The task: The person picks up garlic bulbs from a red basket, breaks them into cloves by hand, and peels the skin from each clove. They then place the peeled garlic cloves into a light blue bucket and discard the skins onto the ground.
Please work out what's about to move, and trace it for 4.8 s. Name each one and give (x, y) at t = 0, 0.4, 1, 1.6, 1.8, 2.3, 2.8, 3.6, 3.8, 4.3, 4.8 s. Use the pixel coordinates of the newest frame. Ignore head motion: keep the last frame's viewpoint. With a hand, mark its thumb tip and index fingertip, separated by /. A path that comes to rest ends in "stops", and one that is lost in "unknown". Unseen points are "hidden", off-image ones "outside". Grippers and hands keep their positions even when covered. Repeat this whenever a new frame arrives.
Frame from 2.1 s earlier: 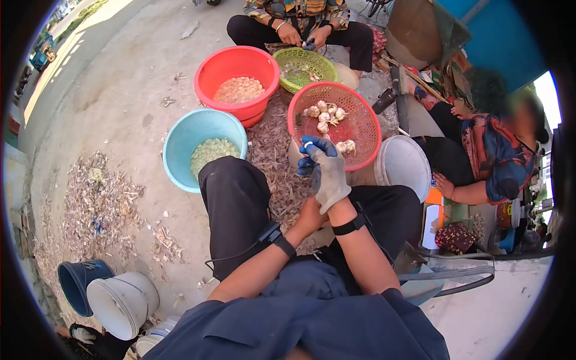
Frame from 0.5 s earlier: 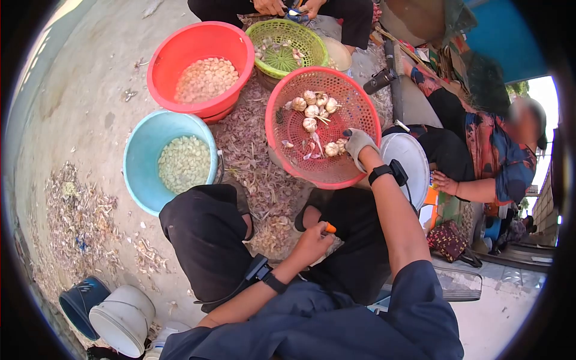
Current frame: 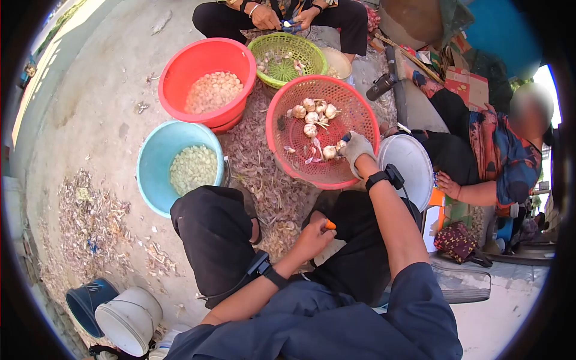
small orange-handled knife: (329, 225) (314, 204) hidden hidden hidden (312, 233) (318, 235) hidden hidden hidden (297, 226)
garlic bulb: (342, 147) (334, 189) (316, 246) (322, 251) (320, 252) (319, 249) (319, 248) (317, 244) (315, 243) (314, 243) (304, 244)
left hand: (333, 233)/(332, 228) (317, 211)/(320, 205) (304, 225)/(312, 230) (314, 233)/(312, 239) (313, 232)/(313, 239) (308, 230)/(315, 238) (315, 233)/(317, 240) (309, 228)/(309, 234) (307, 227)/(306, 232) (304, 224)/(309, 232) (287, 219)/(303, 227)
right hand: (344, 147)/(348, 141) (337, 194)/(335, 181) (320, 251)/(319, 233) (324, 251)/(321, 237) (326, 243)/(322, 233) (332, 239)/(326, 230) (328, 230)/(318, 227) (319, 240)/(316, 234) (319, 239)/(315, 232) (322, 236)/(314, 233) (323, 246)/(313, 235)

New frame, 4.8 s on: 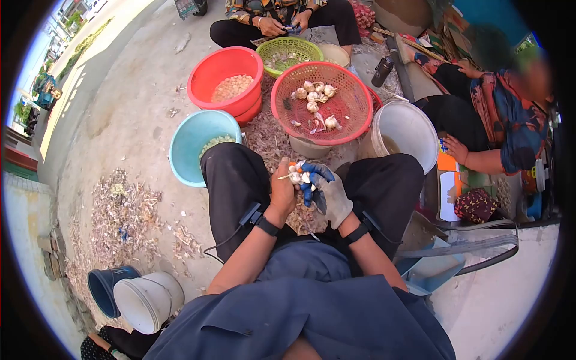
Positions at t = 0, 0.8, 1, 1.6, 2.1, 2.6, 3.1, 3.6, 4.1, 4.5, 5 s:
small orange-handled knife: (292, 165) (289, 163) (292, 163) (305, 166) (307, 168) (302, 166) stops
left hand: (283, 158)/(299, 166) (280, 157)/(297, 167) (282, 158)/(297, 167) (315, 174)/(313, 170) (318, 174)/(314, 174) (309, 166)/(312, 170) (306, 170)/(308, 172) (305, 171)/(308, 173) stops
right hand: (312, 172)/(304, 167) (313, 171)/(308, 168) (318, 169)/(315, 167) (319, 168)/(317, 164) (322, 167)/(317, 165) (327, 165)/(316, 162) (316, 171)/(312, 167) (314, 172)/(312, 164) (316, 171)/(312, 168) (317, 171)/(310, 168) (313, 173)/(308, 166)

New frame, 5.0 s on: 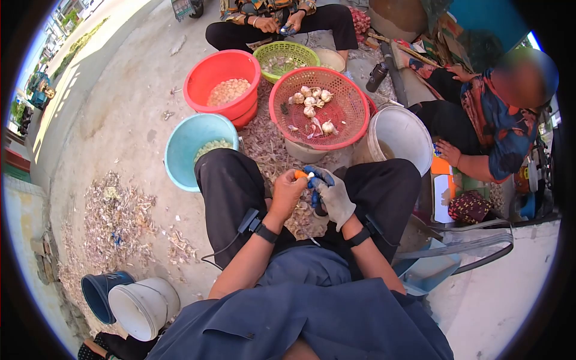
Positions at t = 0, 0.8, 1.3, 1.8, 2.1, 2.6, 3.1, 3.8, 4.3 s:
small orange-handled knife: (301, 175) (291, 171) (305, 174) (282, 158) (287, 160) (299, 172) (303, 174) (292, 173) (291, 167)
garlic bulb: hidden (301, 179) (297, 175) (293, 170) (295, 173) (307, 183) (308, 189) (302, 188) (300, 184)
handful of garlic cloves: (311, 176) (326, 151) (245, 66) hidden hidden hidden hidden hidden hidden
left hand: (305, 180)/(307, 181) (296, 175)/(298, 175) (308, 178)/(308, 179) (285, 159)/(291, 161) (287, 162)/(293, 162) (298, 171)/(307, 170) (306, 177)/(310, 176) (297, 176)/(300, 172) (292, 173)/(296, 167)
right hand: (315, 178)/(309, 171) (334, 140)/(319, 140) (255, 55)/(251, 55) (321, 124)/(315, 121) (306, 177)/(307, 168) (320, 182)/(318, 173) (311, 193)/(315, 183) (309, 185)/(306, 183) (322, 176)/(315, 177)

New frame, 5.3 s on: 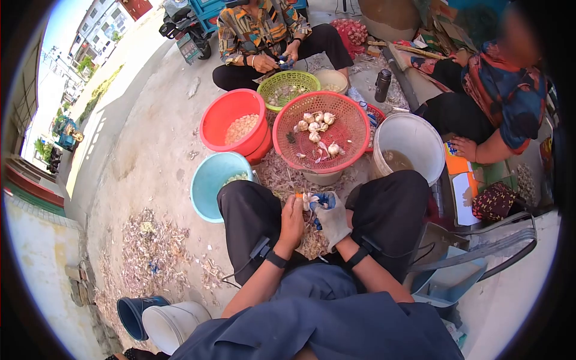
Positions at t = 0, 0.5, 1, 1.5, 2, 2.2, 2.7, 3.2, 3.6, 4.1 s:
small orange-handled knife: (299, 196) hidden hidden hidden hidden hidden hidden hidden hidden (285, 132)
garlic bulb: (307, 202) (308, 211) (307, 210) (308, 210) (311, 212) (310, 211) (306, 210) (309, 211) (307, 210) (291, 141)
left hand: (299, 199)/(306, 201) (302, 203)/(312, 211) (301, 204)/(307, 207) (303, 206)/(307, 208) (304, 205)/(308, 213) (303, 202)/(310, 209) (294, 200)/(305, 204) (302, 203)/(312, 205) (301, 202)/(308, 205) (277, 135)/(290, 137)
right hand: (312, 202)/(315, 199) (309, 216)/(311, 204) (310, 213)/(310, 205) (311, 212)/(310, 205) (316, 206)/(312, 206) (320, 205)/(313, 206) (305, 214)/(308, 207) (317, 202)/(313, 203) (314, 201)/(311, 200) (326, 94)/(321, 95)

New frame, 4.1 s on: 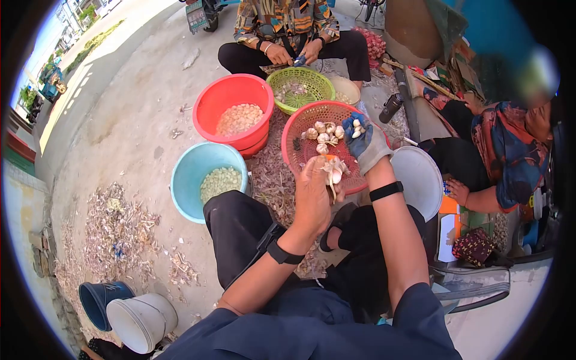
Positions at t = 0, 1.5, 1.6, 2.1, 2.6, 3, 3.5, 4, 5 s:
small orange-handled knife: (328, 158) (321, 190) (321, 192) (324, 193) (328, 193) (331, 194) (327, 194) (323, 194) hidden
garlic bulb: (334, 171) (330, 192) (330, 195) (343, 205) (347, 205) (343, 206) (342, 208) (338, 201) (334, 195)
left hand: (320, 161)/(332, 166) (327, 188)/(331, 188) (328, 190)/(331, 193) (342, 196)/(343, 199) (345, 193)/(348, 198) (338, 194)/(341, 197) (336, 195)/(340, 198) (329, 192)/(333, 193) (325, 186)/(330, 187)
right hand: (361, 115)/(356, 114) (337, 195)/(338, 183) (335, 202)/(337, 190) (355, 195)/(348, 194) (363, 194)/(351, 198) (359, 201)/(352, 194) (357, 201)/(350, 197) (351, 201)/(344, 195) (345, 203)/(341, 195)

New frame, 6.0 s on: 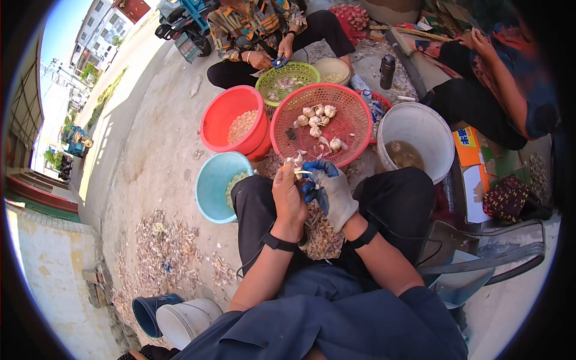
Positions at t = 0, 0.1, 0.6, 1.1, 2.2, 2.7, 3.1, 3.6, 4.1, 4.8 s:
small orange-handled knife: hidden hidden hidden (287, 167) (278, 173) (293, 189) (302, 187) stops
garlic bulb: (298, 168) (297, 168) (302, 165) (295, 175) (288, 172) (302, 191) (313, 190) (315, 197) (311, 197) (308, 198)
left hand: (289, 162)/(295, 163) (291, 161)/(298, 163) (293, 159)/(302, 158) (287, 168)/(294, 171) (282, 167)/(289, 171) (302, 184)/(303, 187) (312, 185)/(314, 189) (310, 185)/(315, 189) (306, 187)/(312, 190) (310, 195)/(312, 194)
right hand: (312, 170)/(308, 166) (304, 176)/(304, 167) (318, 165)/(311, 159) (322, 137)/(316, 136) (302, 160)/(299, 155) (308, 193)/(307, 183) (327, 187)/(319, 184) (325, 190)/(322, 184) (321, 191)/(313, 185) (318, 199)/(313, 187)

